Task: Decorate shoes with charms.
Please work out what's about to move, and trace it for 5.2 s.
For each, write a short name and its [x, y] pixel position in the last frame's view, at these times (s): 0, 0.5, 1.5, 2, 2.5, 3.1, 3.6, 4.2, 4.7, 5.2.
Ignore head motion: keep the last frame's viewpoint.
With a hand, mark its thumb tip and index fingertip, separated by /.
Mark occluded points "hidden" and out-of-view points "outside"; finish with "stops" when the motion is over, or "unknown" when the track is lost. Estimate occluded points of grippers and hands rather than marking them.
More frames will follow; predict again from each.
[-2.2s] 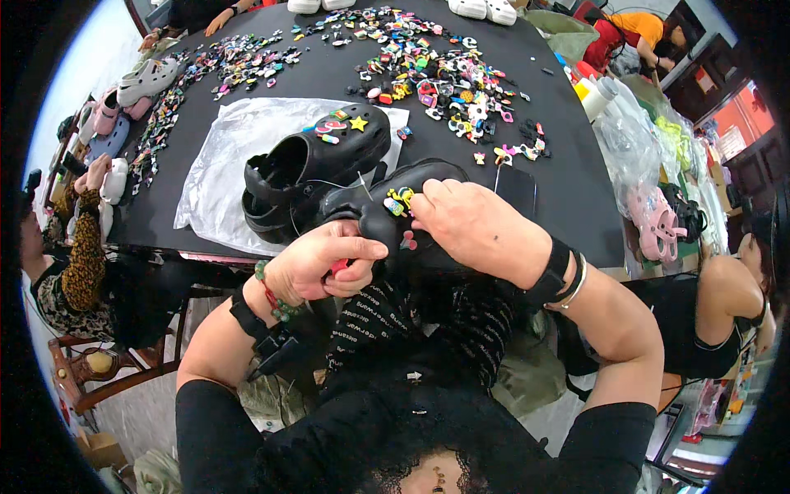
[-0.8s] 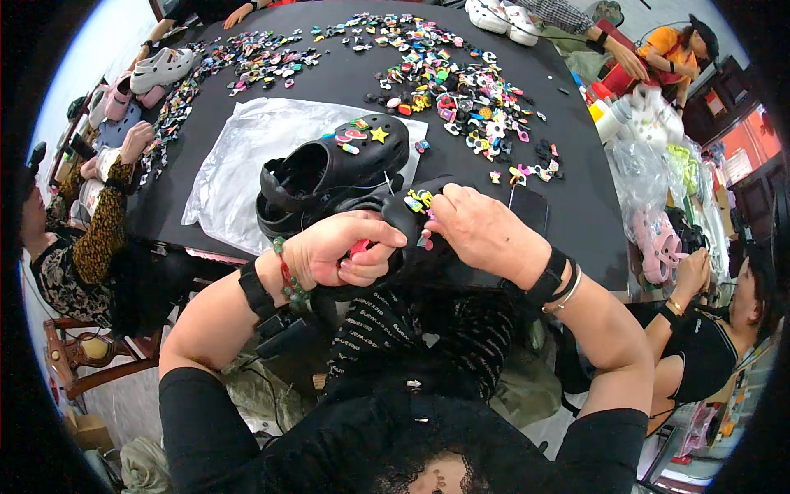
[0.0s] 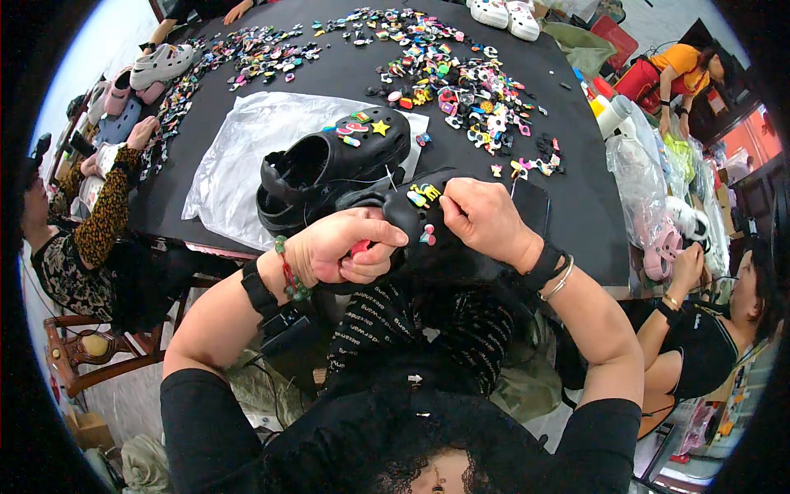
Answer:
yellow and black charm: [427, 191] [430, 195] [429, 201] [430, 203] [429, 212] [430, 212] [431, 212] hidden hidden [431, 203]
small red tool: [360, 247] [368, 244] [365, 259] [366, 264] [366, 275] [366, 270] [366, 276] [366, 269] [372, 257] [368, 258]
left hand: [403, 235]/[354, 251] [412, 226]/[365, 247] [406, 244]/[359, 262] [409, 247]/[362, 269] [410, 259]/[364, 278] [409, 254]/[365, 274] [410, 262]/[364, 281] [409, 258]/[365, 274] [411, 247]/[372, 257] [407, 245]/[374, 257]
right hand: [444, 202]/[457, 203] [439, 235]/[449, 230] [441, 227]/[454, 217] [442, 233]/[454, 225] [445, 218]/[442, 185] [440, 214]/[440, 205] [446, 218]/[422, 196] [443, 225]/[439, 216] [441, 219]/[436, 198] [441, 227]/[429, 195]

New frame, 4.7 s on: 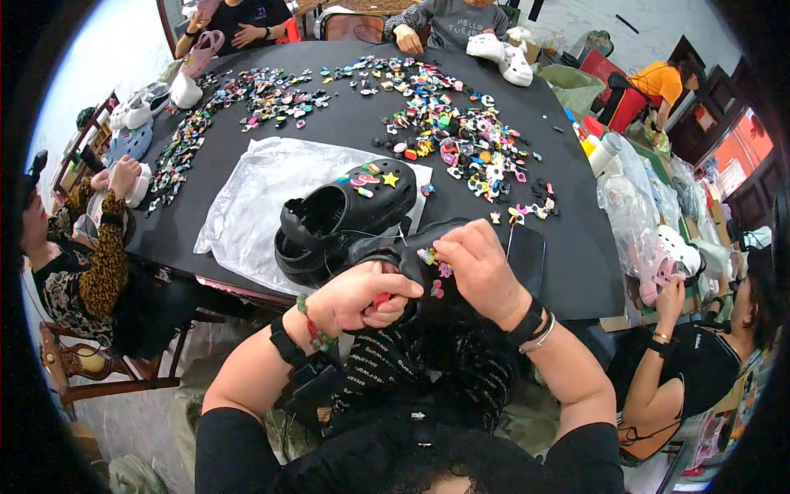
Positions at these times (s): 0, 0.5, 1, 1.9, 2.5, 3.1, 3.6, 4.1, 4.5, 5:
black clog with flower and glove charms: [417, 266] [425, 268] [423, 270] [427, 271] [435, 266] [418, 278] [402, 275] stops
black clog with star charm: [346, 212] [346, 212] [346, 212] [346, 212] [346, 212] [346, 212] [346, 212] [343, 213] [353, 214] [365, 204]
small red tool: [383, 299] [379, 299] [378, 304] [380, 303] [382, 290] [384, 287] [323, 273] [320, 230] [314, 232] [325, 220]
left hand: [418, 289]/[383, 299] [415, 288]/[384, 298] [416, 294]/[388, 302] [416, 296]/[386, 300] [419, 269]/[378, 291] [413, 253]/[400, 280] [341, 226]/[363, 239] [320, 183]/[336, 192] [329, 205]/[328, 223] [349, 192]/[342, 208]
right hand: [445, 263]/[440, 245] [444, 271]/[433, 242] [440, 259]/[450, 243] [434, 234]/[443, 229] [504, 201]/[514, 198] [422, 247]/[423, 229] [417, 238]/[424, 228] [369, 204]/[378, 180] [361, 215]/[362, 185] [366, 202]/[363, 188]

